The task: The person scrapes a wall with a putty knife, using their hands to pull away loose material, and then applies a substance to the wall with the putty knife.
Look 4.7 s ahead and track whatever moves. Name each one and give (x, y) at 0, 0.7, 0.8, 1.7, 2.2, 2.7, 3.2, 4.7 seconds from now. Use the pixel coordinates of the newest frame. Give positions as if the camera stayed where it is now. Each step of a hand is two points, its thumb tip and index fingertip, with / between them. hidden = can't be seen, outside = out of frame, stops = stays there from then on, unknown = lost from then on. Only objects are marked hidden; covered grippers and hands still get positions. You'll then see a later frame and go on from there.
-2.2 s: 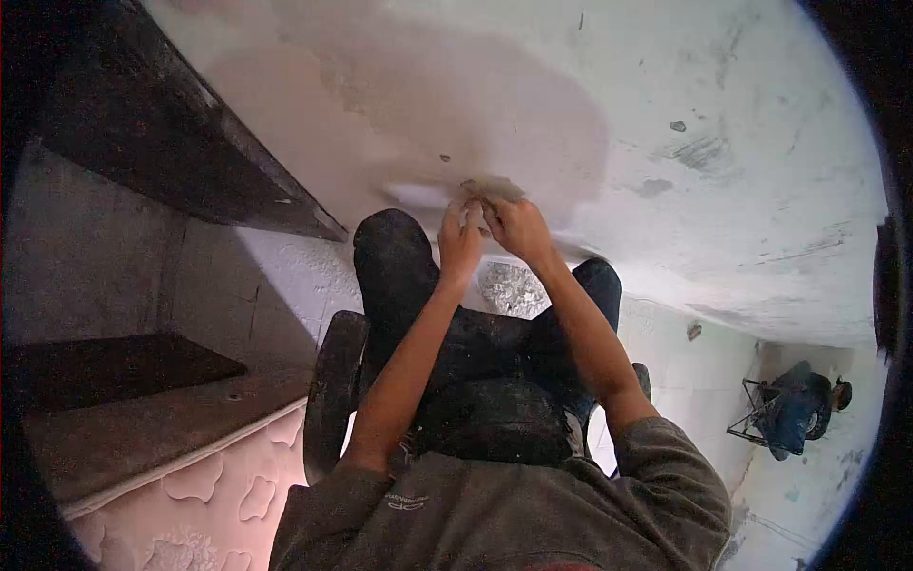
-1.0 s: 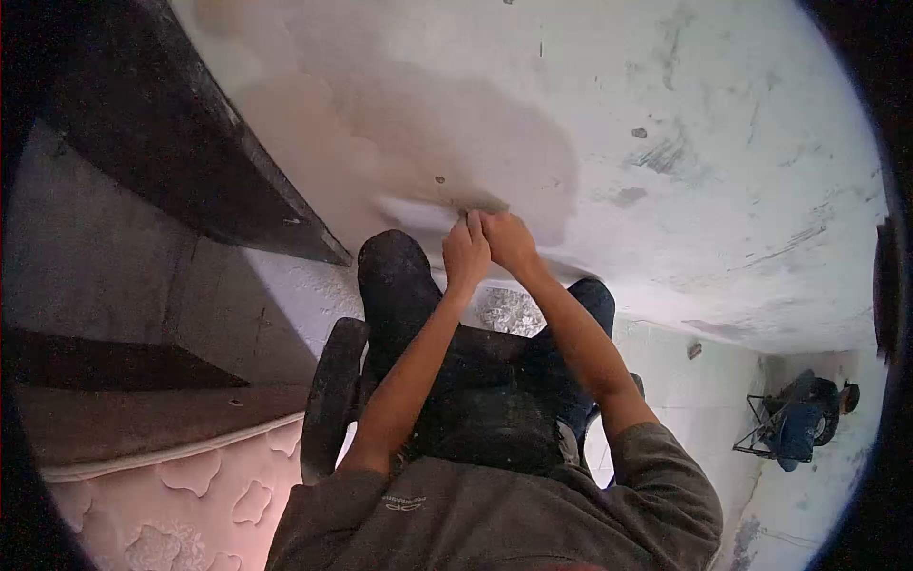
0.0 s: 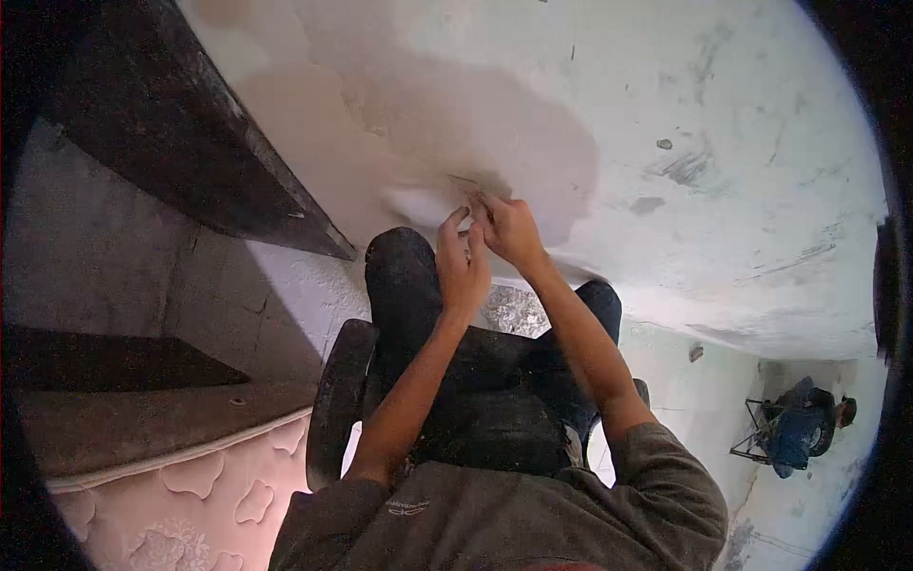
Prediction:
putty knife with wooden handle: (475, 200) (468, 207) (467, 203) (510, 267) (450, 237) (422, 269) (415, 236) (464, 247)
left hand: (481, 224)/(467, 210) (463, 211)/(454, 206) (451, 202)/(443, 198) (419, 224)/(412, 243) (371, 197)/(368, 212) (382, 193)/(374, 194) (350, 189)/(346, 195) (449, 223)/(443, 242)
right hand: (474, 211)/(477, 202) (471, 213)/(471, 204) (473, 219)/(473, 210) (511, 276)/(520, 285) (450, 244)/(453, 244) (424, 272)/(425, 277) (415, 242)/(422, 244) (483, 269)/(488, 247)

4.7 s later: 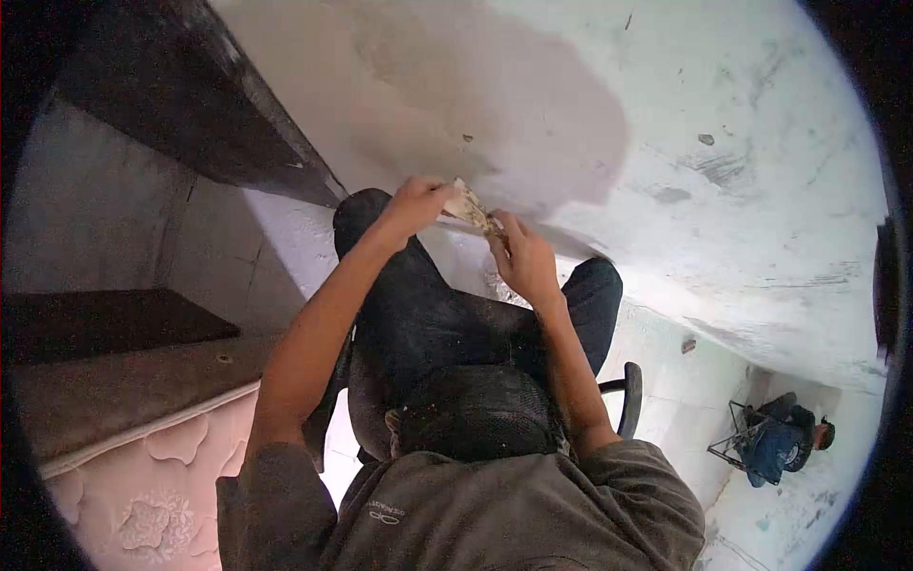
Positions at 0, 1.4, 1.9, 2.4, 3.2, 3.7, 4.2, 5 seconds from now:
putty knife with wooden handle: (474, 213) (488, 168) (478, 167) (484, 164) (627, 202) (582, 219) (577, 232) (576, 235)
left hand: (461, 184)/(452, 204) (499, 220)/(476, 159) (494, 213)/(478, 159) (495, 218)/(486, 171) (557, 272)/(562, 251) (542, 228)/(533, 189) (546, 227)/(532, 230) (544, 222)/(535, 241)
right hand: (492, 238)/(500, 215) (502, 202)/(506, 194) (492, 197)/(498, 189) (505, 197)/(510, 191) (628, 224)/(622, 229) (590, 247)/(582, 250) (575, 263)/(583, 248) (582, 276)/(605, 237)

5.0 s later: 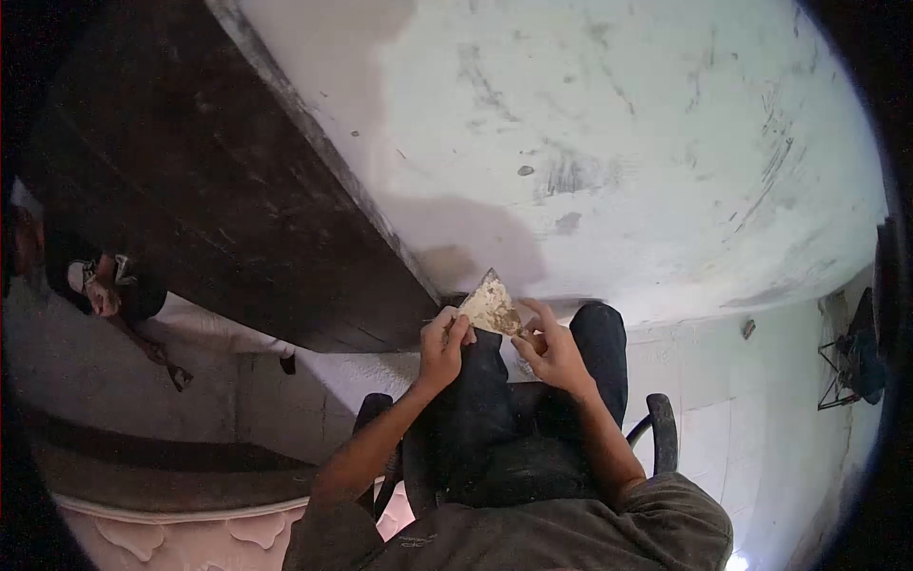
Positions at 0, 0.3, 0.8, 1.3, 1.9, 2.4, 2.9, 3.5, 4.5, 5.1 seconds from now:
putty knife with wooden handle: (496, 313) (497, 313) (501, 314) (507, 314) (545, 338) (538, 338) (540, 340) (606, 357) (777, 234) (764, 223)
left hand: (465, 315)/(470, 331) (463, 314)/(468, 327) (479, 316)/(482, 324) (486, 317)/(486, 332) (519, 334)/(508, 355) (520, 333)/(514, 347) (518, 332)/(511, 354) (602, 347)/(587, 353) (788, 212)/(769, 202) (652, 146)/(653, 130)
right hand: (517, 340)/(521, 302) (513, 340)/(513, 324) (524, 339)/(528, 337) (527, 345)/(533, 344) (558, 397)/(564, 390) (547, 388)/(550, 391) (562, 392)/(561, 384) (745, 303)/(741, 313) (752, 369)/(746, 371) (738, 335)/(743, 330)

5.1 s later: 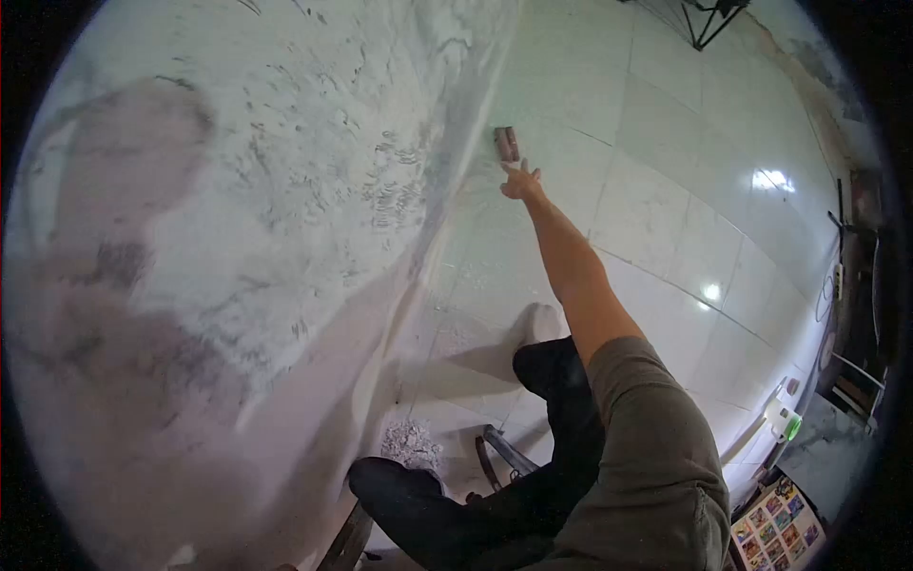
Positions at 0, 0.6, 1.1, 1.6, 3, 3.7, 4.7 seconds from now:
small reddish-brown sanding block: (506, 144) (513, 176) (466, 341) outside hidden hidden hidden
dark wooden door: (347, 542) (347, 542) (347, 542) (347, 542) (347, 542) (347, 542) outside
left hand: (196, 471)/(177, 455) (216, 393)/(198, 383) outside outside outside outside outside
right hand: (502, 189)/(502, 166) (514, 202)/(516, 185) (477, 337)/(481, 322) outside outside outside outside

